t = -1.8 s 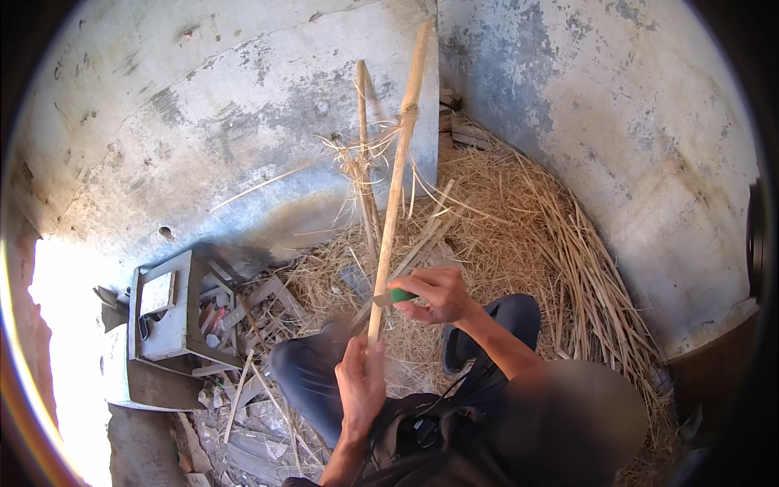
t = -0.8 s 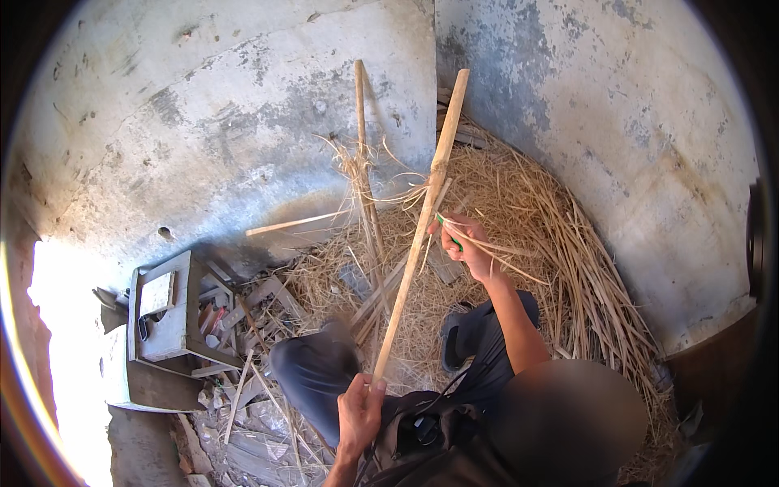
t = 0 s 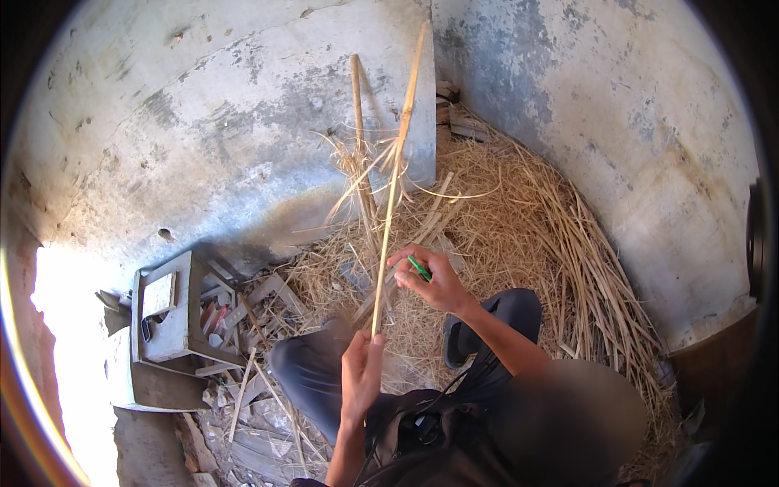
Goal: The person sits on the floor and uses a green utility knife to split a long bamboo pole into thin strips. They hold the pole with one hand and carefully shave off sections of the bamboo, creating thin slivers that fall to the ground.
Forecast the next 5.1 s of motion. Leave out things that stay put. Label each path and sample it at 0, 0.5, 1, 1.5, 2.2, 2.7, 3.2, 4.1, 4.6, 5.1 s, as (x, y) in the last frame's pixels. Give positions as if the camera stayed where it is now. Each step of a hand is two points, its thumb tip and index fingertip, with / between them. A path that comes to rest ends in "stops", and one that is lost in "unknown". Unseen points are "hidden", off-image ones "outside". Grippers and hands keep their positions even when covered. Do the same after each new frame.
long flat bamboo strip: (391, 205) (390, 217) (372, 207) (378, 207) (397, 218) (376, 204) (381, 203) (406, 248) (388, 231) (381, 205)
green utility knife: (417, 265) (409, 260) (388, 291) (386, 289) (434, 223) (397, 284) (394, 288) (442, 220) (419, 255) (389, 297)
left hand: (377, 337)/(383, 344) (375, 331)/(397, 338) (369, 329)/(374, 322) (371, 323)/(373, 310) (378, 347)/(378, 331) (368, 336)/(366, 321) (370, 338)/(369, 321) (373, 386)/(373, 373) (369, 361)/(367, 348) (370, 344)/(364, 328)
right hand: (396, 277)/(393, 264) (403, 272)/(404, 262) (389, 299)/(389, 284) (388, 296)/(388, 280) (426, 230)/(428, 223) (394, 290)/(394, 278) (390, 296)/(391, 281) (432, 223)/(436, 213) (413, 257)/(410, 249) (388, 307)/(390, 289)

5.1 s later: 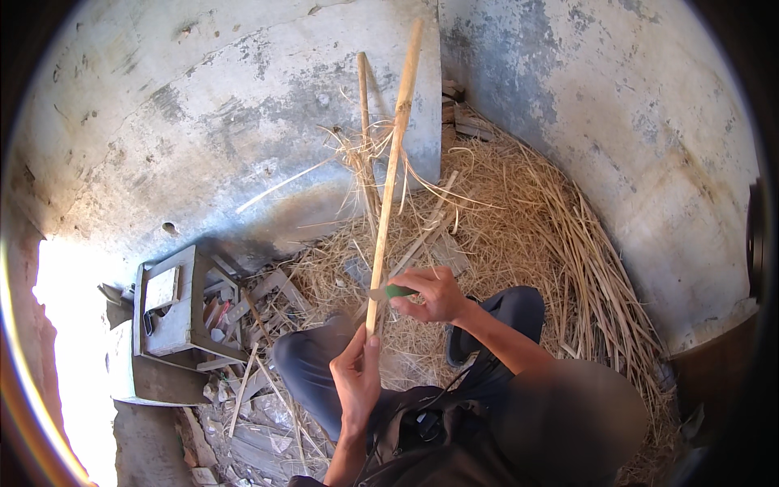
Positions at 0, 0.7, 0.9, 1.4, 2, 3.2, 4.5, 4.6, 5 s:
long flat bamboo strip: (387, 201) (411, 241) (411, 250) (394, 222) (377, 204) (405, 247) (399, 190) (392, 188) (378, 182)
green utility knife: (393, 292) (437, 227) (443, 219) (411, 275) (389, 298) (433, 232) (414, 265) (404, 282) (392, 299)
left hand: (373, 339)/(368, 323) (384, 374)/(383, 362) (383, 384)/(382, 373) (376, 355)/(371, 342) (370, 337)/(383, 327) (378, 370)/(392, 364) (395, 327)/(388, 341) (402, 325)/(389, 335) (410, 314)/(383, 325)
right hand: (392, 302)/(394, 284) (427, 229)/(426, 223) (435, 218)/(432, 218) (404, 282)/(403, 273) (389, 305)/(389, 291) (422, 233)/(422, 231) (412, 271)/(409, 260) (403, 289)/(400, 274) (392, 308)/(389, 289)

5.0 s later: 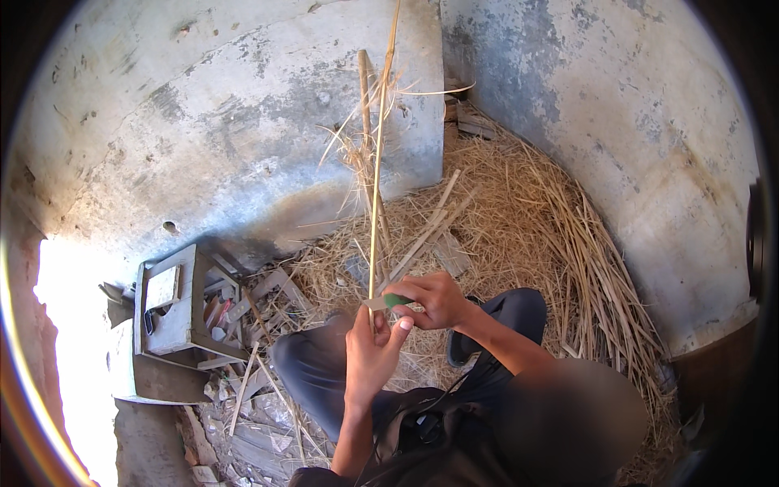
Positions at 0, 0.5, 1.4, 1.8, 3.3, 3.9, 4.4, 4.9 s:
long flat bamboo strip: (377, 183) (387, 198) (382, 183) (388, 198) (411, 196) (382, 187) (376, 189) (379, 194)
green utility knife: (392, 301) (409, 268) (393, 299) (409, 269) (436, 247) (394, 297) stops
left hand: (409, 317)/(382, 327) (411, 323)/(384, 338) (383, 319)/(382, 322) (384, 330)/(382, 340) (399, 334)/(407, 338) (379, 318)/(386, 333) (380, 320)/(382, 338) (379, 327)/(379, 345)
right hand: (391, 310)/(389, 291) (406, 276)/(404, 258) (394, 307)/(393, 290) (404, 276)/(402, 260) (421, 254)/(408, 240) (396, 307)/(392, 289) (392, 305)/(389, 286) (390, 304)/(387, 285)

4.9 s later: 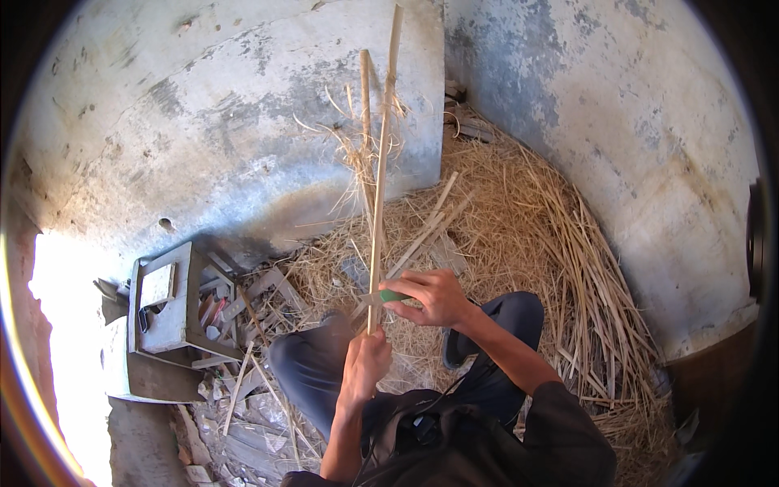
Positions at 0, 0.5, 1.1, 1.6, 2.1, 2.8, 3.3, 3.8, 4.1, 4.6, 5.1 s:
long flat bamboo strip: (380, 195) (388, 204) (407, 227) (383, 201) (391, 200) (428, 225) (427, 214) (403, 189) (386, 190) (399, 211) (387, 199)
green utility knife: (388, 296) (400, 276) (452, 222) (393, 299) (397, 290) (451, 236) (444, 245) (408, 284) (395, 294) (429, 239) (394, 293)
left hand: (377, 329)/(377, 347) (380, 340)/(379, 356) (379, 376)/(376, 390) (369, 338)/(380, 364) (379, 342)/(384, 358) (388, 366)/(386, 375) (395, 335)/(387, 327) (379, 319)/(386, 333) (377, 320)/(385, 337) (383, 337)/(381, 349) (373, 326)/(376, 335)
right hand: (389, 306)/(386, 287) (396, 288)/(395, 269) (441, 223)/(437, 214) (392, 307)/(396, 295) (397, 296)/(398, 280) (442, 233)/(424, 232) (418, 256)/(409, 234) (406, 294)/(403, 277) (398, 303)/(391, 287) (420, 251)/(420, 235) (397, 302)/(392, 284)

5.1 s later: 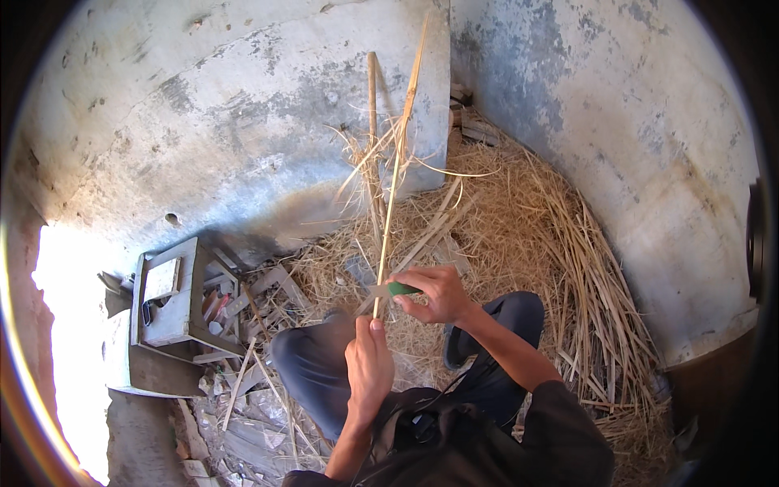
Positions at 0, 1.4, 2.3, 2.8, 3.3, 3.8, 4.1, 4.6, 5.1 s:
long flat bamboo strip: (392, 197) (392, 200) (395, 198) (392, 192) (388, 199) (405, 219) (391, 217) (393, 213) (396, 238)
green utility knife: (397, 289) (399, 296) (440, 244) (399, 294) (397, 292) (430, 235) (408, 272) (403, 274) (418, 247)
left hand: (375, 321)/(378, 330) (379, 330)/(376, 336) (377, 342)/(378, 354) (377, 332)/(377, 341) (373, 339)/(373, 351) (376, 354)/(383, 374) (373, 346)/(380, 367) (369, 351)/(370, 362) (368, 367)/(369, 378)
right hand: (400, 298)/(395, 280) (400, 303)/(396, 288) (431, 248)/(427, 242) (396, 302)/(393, 285) (398, 293)/(395, 277) (431, 244)/(419, 238) (405, 279)/(406, 266) (400, 284)/(401, 266) (414, 254)/(417, 239)

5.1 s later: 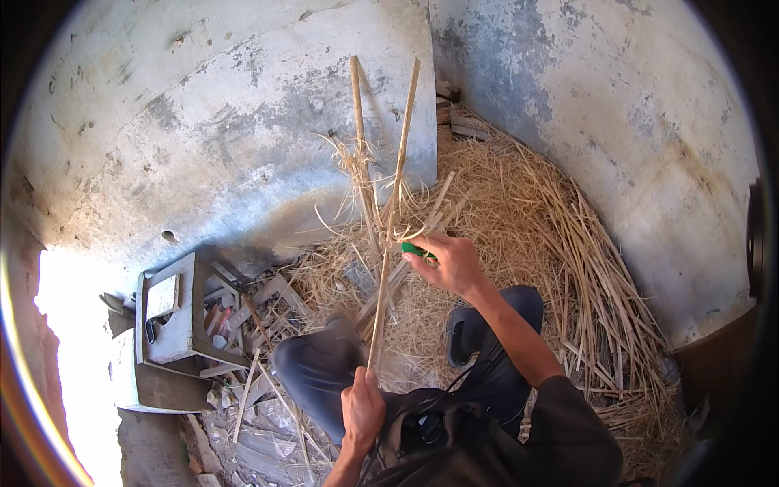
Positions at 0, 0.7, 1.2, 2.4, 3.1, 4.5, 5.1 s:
long flat bamboo strip: (389, 241) (401, 235) (409, 222) (391, 211) (398, 238) (375, 226) (388, 254)
green utility knife: (411, 248) (432, 233) (434, 240) (400, 279) (420, 239) (472, 217) (453, 222)
left hand: (370, 371)/(371, 382) (372, 377)/(373, 380) (387, 316)/(396, 315) (378, 307)/(378, 315) (380, 337)/(379, 346) (304, 289)/(299, 311) (310, 297)/(309, 310)
right hand: (407, 256)/(410, 241) (418, 240)/(420, 226) (422, 247)/(424, 237) (395, 287)/(398, 271) (412, 250)/(415, 236) (466, 225)/(470, 213) (447, 229)/(441, 211)

